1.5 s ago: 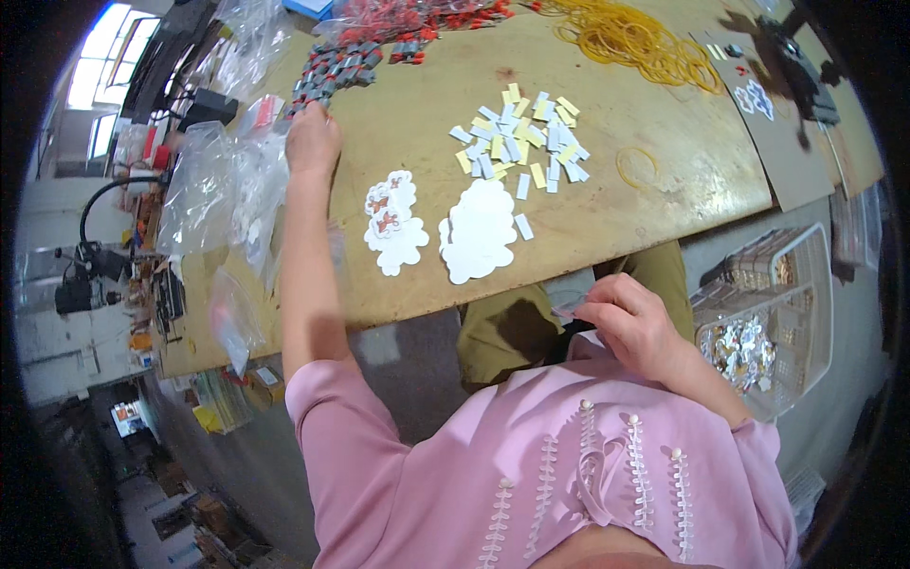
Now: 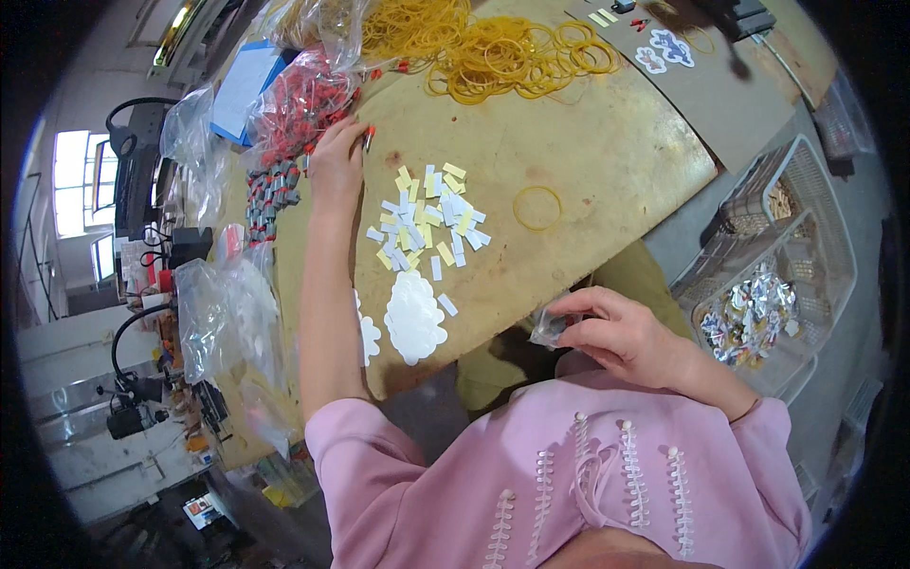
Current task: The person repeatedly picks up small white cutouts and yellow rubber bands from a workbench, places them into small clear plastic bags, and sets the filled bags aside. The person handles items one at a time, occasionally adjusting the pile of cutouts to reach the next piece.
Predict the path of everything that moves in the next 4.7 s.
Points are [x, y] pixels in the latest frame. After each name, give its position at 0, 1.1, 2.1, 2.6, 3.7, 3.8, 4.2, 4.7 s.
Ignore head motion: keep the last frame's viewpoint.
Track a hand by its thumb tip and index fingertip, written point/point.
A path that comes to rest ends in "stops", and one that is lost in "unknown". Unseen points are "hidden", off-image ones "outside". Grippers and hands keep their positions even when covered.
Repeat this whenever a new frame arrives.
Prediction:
small clear zip bag: [549, 329] [534, 336] [545, 352] [562, 329] [552, 328] [552, 331] stops
bunch of yellow rubber bands: hidden hidden hidden [493, 72] [512, 196] [515, 214] [513, 249] [509, 244]
small red and gray clips: [367, 137] [363, 197] [553, 346] hidden hidden hidden hidden hidden
left hand: [356, 138]/[360, 123] [391, 198]/[390, 185] [493, 246]/[496, 235] [490, 80]/[487, 73] [474, 185]/[492, 183] [481, 205]/[500, 206] [488, 227]/[505, 235] [507, 254]/[510, 239]

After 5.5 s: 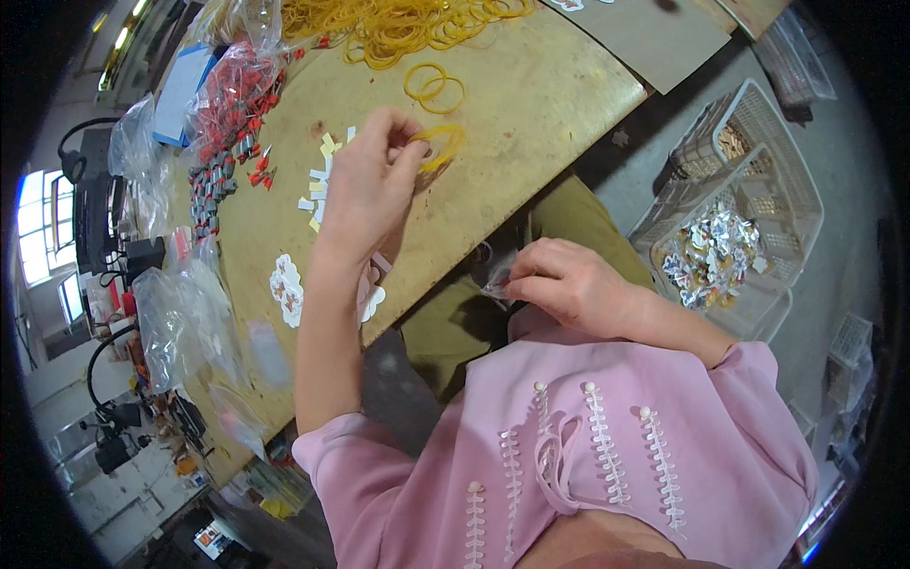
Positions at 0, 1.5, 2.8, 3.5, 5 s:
small clear zip bag: [498, 280] [471, 333] [473, 329] [472, 328] [559, 224]
bunch of yellow rubber bands: [435, 145] [467, 323] [472, 325] [470, 327] hidden
left hand: [422, 151]/[414, 135] [463, 374]/[455, 341] [472, 358]/[455, 344] [460, 317]/[457, 309] [469, 331]/[461, 332]
right hand: [531, 307]/[518, 294] [501, 349]/[475, 344] [492, 347]/[469, 340] [484, 318]/[476, 313] [583, 197]/[572, 194]

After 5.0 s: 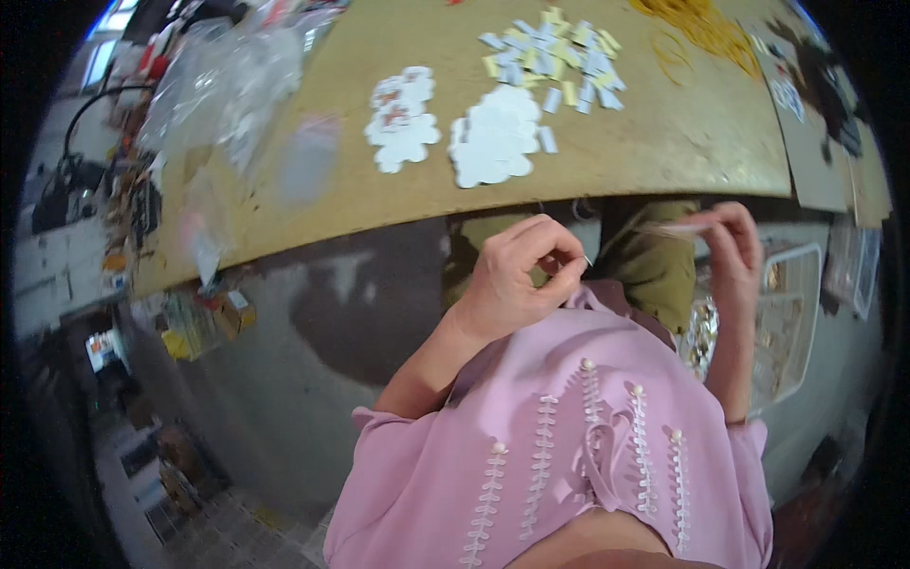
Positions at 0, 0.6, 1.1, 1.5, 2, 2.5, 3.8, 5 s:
small clear zip bag: hidden [325, 146] [350, 157] [555, 288] [584, 247] [590, 257] [554, 265] [548, 237]
large white flower-shaped cutout: hidden hidden hidden hidden hidden hidden [490, 145] [546, 250]
left hand: [573, 263]/[570, 259] [335, 160]/[325, 151] [355, 178]/[359, 176] [527, 299]/[544, 291] [579, 270]/[570, 252] [564, 270]/[573, 261] [467, 173]/[473, 154] [519, 250]/[528, 236]
right hand: [711, 221]/[705, 213] [730, 353]/[728, 355] [682, 240]/[678, 244] [585, 268]/[586, 286] [582, 245]/[592, 261] [590, 237]/[593, 258] [579, 286]/[569, 272] [567, 281]/[568, 260]

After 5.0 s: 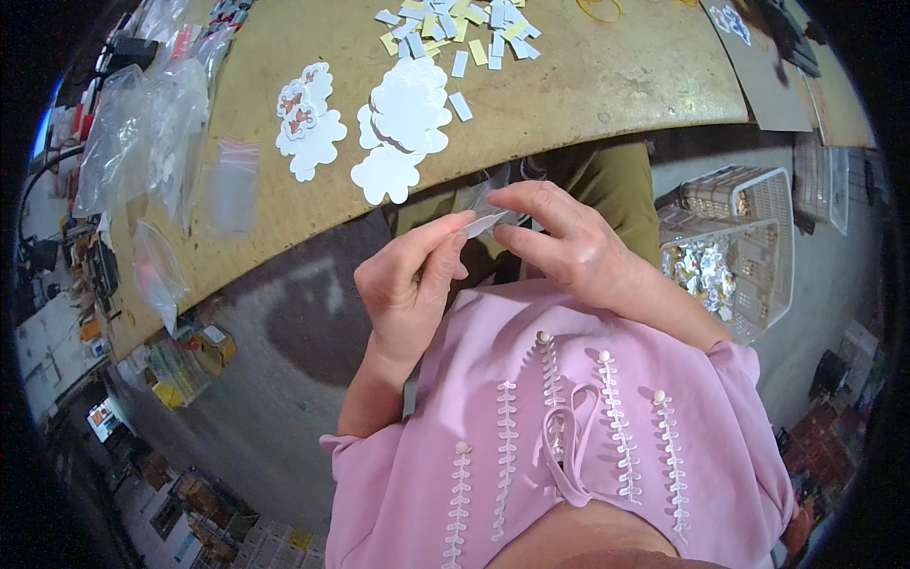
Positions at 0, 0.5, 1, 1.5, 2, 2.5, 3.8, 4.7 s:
small clear zip bag: [486, 208] [502, 223] [499, 240] [498, 243] [508, 239] [500, 231] [498, 219] [500, 222]
large white flower-shaped cutout: [483, 223] [494, 228] [495, 240] hidden hidden hidden hidden hidden
left hand: [453, 230]/[461, 212] [472, 239]/[476, 221] [480, 246]/[481, 231] [485, 264]/[486, 249] [368, 181]/[347, 155] [309, 153]/[304, 139] [309, 118]/[293, 113] [300, 124]/[292, 118]
right hand: [516, 251]/[512, 229] [515, 265]/[505, 244] [515, 270]/[501, 248] [523, 270]/[515, 253] [540, 254]/[527, 236] [536, 247]/[517, 229] stops

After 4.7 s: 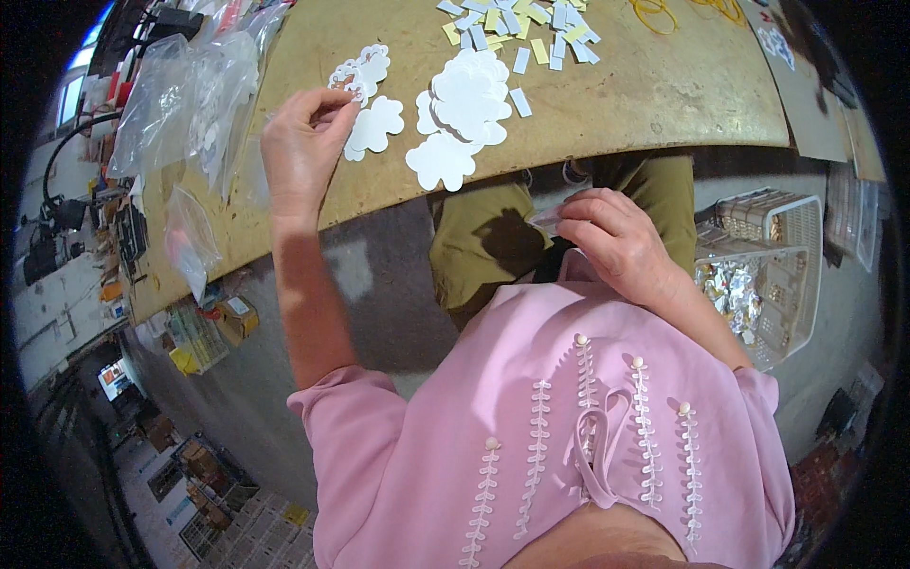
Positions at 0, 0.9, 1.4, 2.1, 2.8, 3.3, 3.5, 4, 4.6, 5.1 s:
small clear zip bag: [546, 220] [547, 221] [547, 222] [562, 230] [554, 224] [558, 223] [557, 224] [545, 247] [539, 236] [548, 249]
small white printed cutout: [351, 97] [349, 98] [379, 130] [548, 235] [519, 244] [536, 225] [540, 227] [538, 234] [537, 237] hidden
left hand: [353, 105]/[345, 98] [341, 103]/[338, 90] [365, 153]/[360, 144] [526, 248]/[525, 241] [504, 242]/[520, 212] [528, 233]/[531, 221] [527, 234]/[527, 223] [528, 237]/[528, 225] [537, 248]/[540, 222] [533, 253]/[524, 242]
right hand: [578, 246]/[565, 226] [575, 247]/[568, 225] [575, 254]/[570, 231] [570, 262]/[566, 236] [570, 243]/[561, 229] [574, 243]/[562, 228] [572, 238]/[565, 228] [561, 244]/[560, 235] [565, 238]/[565, 229] [570, 270]/[566, 259]

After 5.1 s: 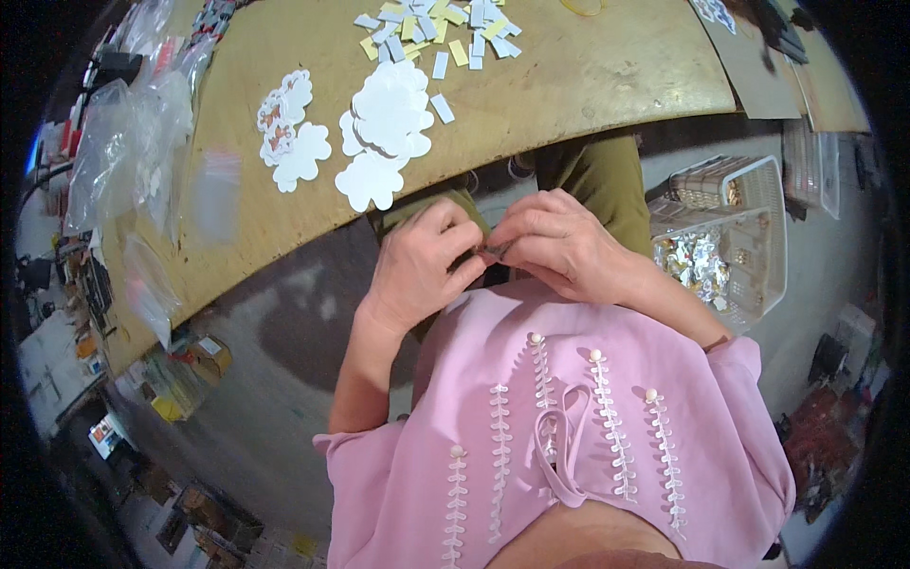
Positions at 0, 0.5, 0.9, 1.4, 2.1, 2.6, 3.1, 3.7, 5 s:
small clear zip bag: [493, 252] [519, 222] [517, 216] [518, 209] [524, 181] [499, 176] [515, 175] [527, 156] [525, 152]
small white adhesive tabs: [442, 108] [442, 108] [437, 116] [441, 75] [517, 164] hidden hidden hidden hidden
small red and gray clips: hidden hidden hidden hidden hidden hidden hidden [255, 33] outside
left hand: [480, 258]/[468, 249] [443, 137]/[453, 125] [427, 115]/[427, 101] [421, 81]/[418, 67] [501, 173]/[502, 153] [403, 189]/[390, 121] [357, 72]/[349, 26] [272, 32]/[262, 28] outside
right hand: [518, 270]/[512, 260] [549, 244]/[542, 231] [547, 240]/[541, 227] [548, 233]/[543, 223] [531, 205]/[530, 187] [540, 201]/[530, 191] [549, 198]/[542, 189] [562, 171]/[560, 162] [554, 167]/[555, 158]

